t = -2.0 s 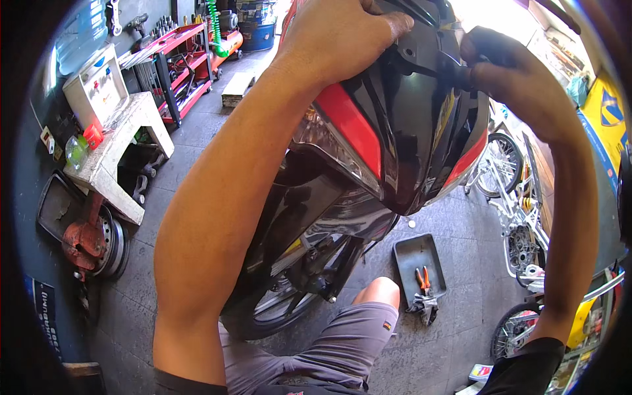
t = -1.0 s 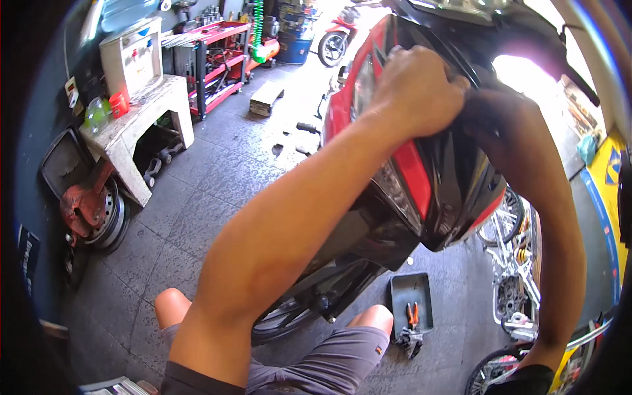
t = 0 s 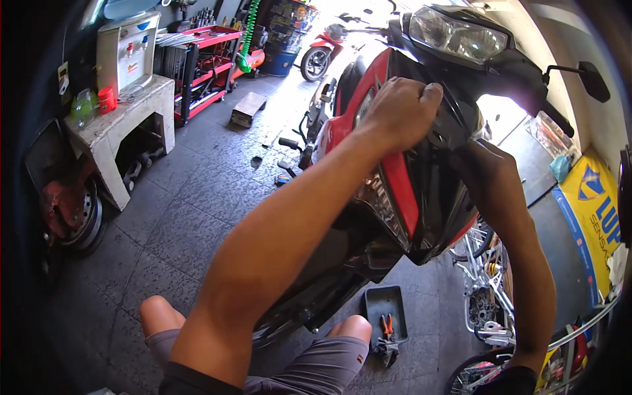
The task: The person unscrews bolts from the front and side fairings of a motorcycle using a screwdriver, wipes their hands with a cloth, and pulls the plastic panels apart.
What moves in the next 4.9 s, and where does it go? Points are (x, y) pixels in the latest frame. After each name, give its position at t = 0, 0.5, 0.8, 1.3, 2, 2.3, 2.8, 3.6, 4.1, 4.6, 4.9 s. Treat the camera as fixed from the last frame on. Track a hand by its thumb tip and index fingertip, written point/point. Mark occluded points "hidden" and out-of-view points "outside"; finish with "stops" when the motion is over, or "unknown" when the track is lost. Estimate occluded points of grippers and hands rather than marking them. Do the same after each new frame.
T-handle socket wrench: hidden hidden hidden hidden hidden hidden hidden (356, 383) (334, 379) (543, 285) (575, 194)
black license plate bracket: (452, 144) (456, 142) (454, 148) (448, 149) (450, 150) (450, 150) hidden hidden (465, 168) stops
left hand: (440, 91)/(429, 106) (440, 132)/(435, 116) (428, 109)/(427, 102) (434, 269)/(446, 255) (440, 248)/(453, 232) (441, 246)/(454, 230) (447, 250)/(466, 227) unknown
right hand: (461, 163)/(464, 155) (469, 159)/(468, 148) (464, 157)/(467, 148) (462, 158)/(467, 152) (462, 158)/(467, 150) (463, 156)/(468, 149) (468, 158)/(472, 152) (381, 345)/(380, 348) (319, 390)/(324, 393) (529, 292)/(532, 279) (548, 195)/(547, 185)

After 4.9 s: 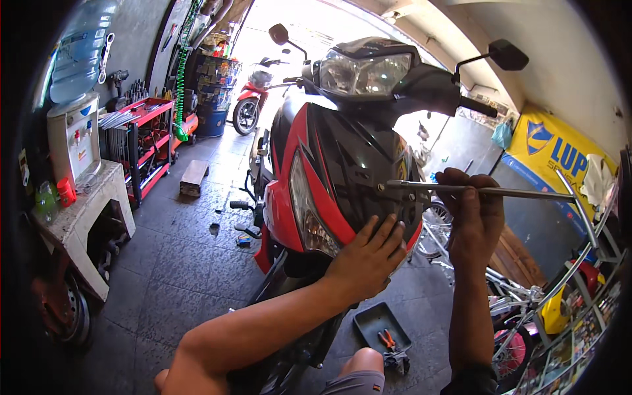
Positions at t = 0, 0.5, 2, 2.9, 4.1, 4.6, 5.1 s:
T-handle socket wrench: (484, 191) (473, 163) (471, 141) (476, 144) (474, 138) (458, 153) (457, 146)
right hand: (472, 189)/(470, 179) (457, 167)/(455, 165) (469, 125)/(451, 133) (542, 109)/(487, 71) (537, 70)/(535, 84) (548, 82)/(542, 55) (527, 74)/(508, 54)

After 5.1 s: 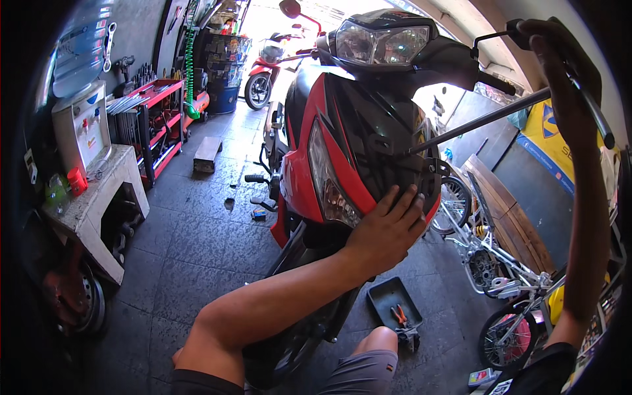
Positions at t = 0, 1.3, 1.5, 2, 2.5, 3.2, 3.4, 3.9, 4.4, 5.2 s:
T-handle socket wrench: (479, 120) (507, 151) (506, 157) (506, 188) (514, 179) (506, 193) (504, 185) (500, 195) (497, 198) (498, 189)
left hand: (410, 248)/(423, 217) (404, 251)/(419, 216) (403, 251)/(417, 215) (413, 256)/(414, 219) (544, 184)/(550, 197) (547, 190)/(562, 208) (549, 181)/(564, 204) (548, 182)/(561, 209) (542, 194)/(554, 220) (534, 194)/(546, 215)
right hand: (548, 56)/(530, 34) (571, 107)/(573, 93) (578, 111)/(574, 121) (582, 183)/(578, 186) (566, 162)/(554, 156) (584, 220)/(569, 223) (593, 229)/(584, 238) (601, 230)/(581, 235) (598, 216)/(585, 224) (581, 205)/(576, 198)

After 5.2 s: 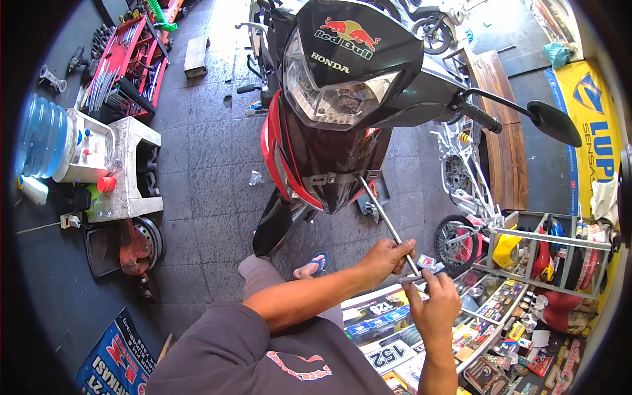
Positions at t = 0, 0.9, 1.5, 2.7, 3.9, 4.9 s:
T-handle socket wrench: (389, 225) (391, 228) (389, 228) (380, 233) (369, 229) (113, 62)
left hand: (414, 241)/(412, 256) (412, 243)/(410, 257) (410, 241)/(409, 255) (329, 181)/(335, 168) (336, 192)/(337, 178) (150, 278)/(153, 283)
right hand: (414, 283)/(426, 272) (423, 272)/(419, 284) (440, 268)/(420, 286) (393, 272)/(397, 264) (400, 257)/(401, 249) (112, 65)/(119, 67)

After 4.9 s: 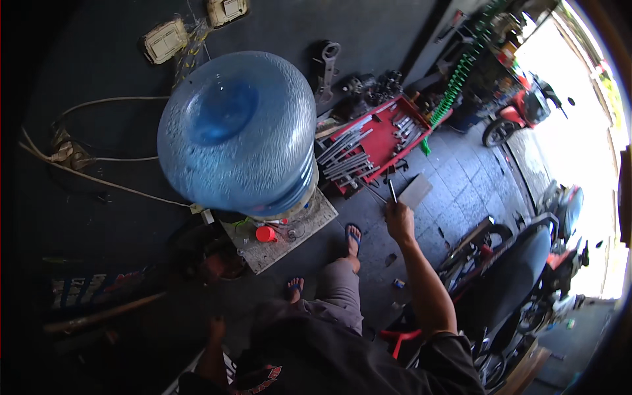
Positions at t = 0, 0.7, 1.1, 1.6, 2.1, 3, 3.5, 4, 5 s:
T-handle socket wrench: (393, 195) (352, 178) hidden hidden hidden hidden hidden hidden hidden
gray rag: outside outside outside outside outside outside outside (370, 391) (378, 379)
left hand: (224, 314)/(221, 314) (305, 358)/(307, 356) (348, 346)/(350, 349) (334, 369)/(342, 362) (334, 383)/(336, 377) outside outside outside (379, 381)/(374, 376)
right hand: (390, 202)/(390, 210) (356, 193)/(353, 192) (359, 182)/(357, 179) (292, 265)/(289, 261) outside outside outside (367, 391)/(366, 392) (391, 379)/(393, 378)

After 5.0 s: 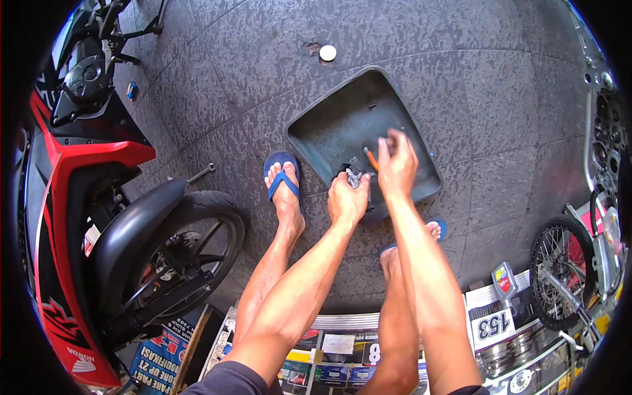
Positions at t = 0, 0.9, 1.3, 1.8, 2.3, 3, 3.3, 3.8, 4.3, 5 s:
dark plastic tray: (362, 138) (362, 138) (362, 138) (369, 150) (383, 152) (363, 112) (364, 101) (333, 134) stops
orange-handled pliers: (372, 159) (385, 165) (373, 157) (373, 157) (373, 157) (373, 157) (373, 157) (373, 157) (373, 157) hidden
gray rag: (352, 177) (360, 187) (346, 202) (363, 181) (363, 181) (363, 181) (363, 181) (363, 181) (363, 181) hidden
small steel combination wrench: (200, 174) (200, 174) (200, 174) (200, 174) (216, 168) (353, 151) (353, 151) (353, 151) (353, 151) hidden
left hand: (368, 176)/(348, 176) (312, 161)/(320, 174) (302, 171)/(293, 166) (222, 160)/(224, 172) (244, 159)/(252, 162) (368, 190)/(361, 188) (366, 195)/(360, 188) (235, 271)/(233, 260) (225, 260)/(229, 256) (202, 318)/(205, 309)
right hand: (384, 141)/(392, 132) (380, 188)/(399, 166) (359, 213)/(366, 198) (417, 198)/(420, 206) (437, 201)/(434, 209) (424, 145)/(429, 146) (429, 140)/(436, 134) (98, 320)/(72, 340) unknown

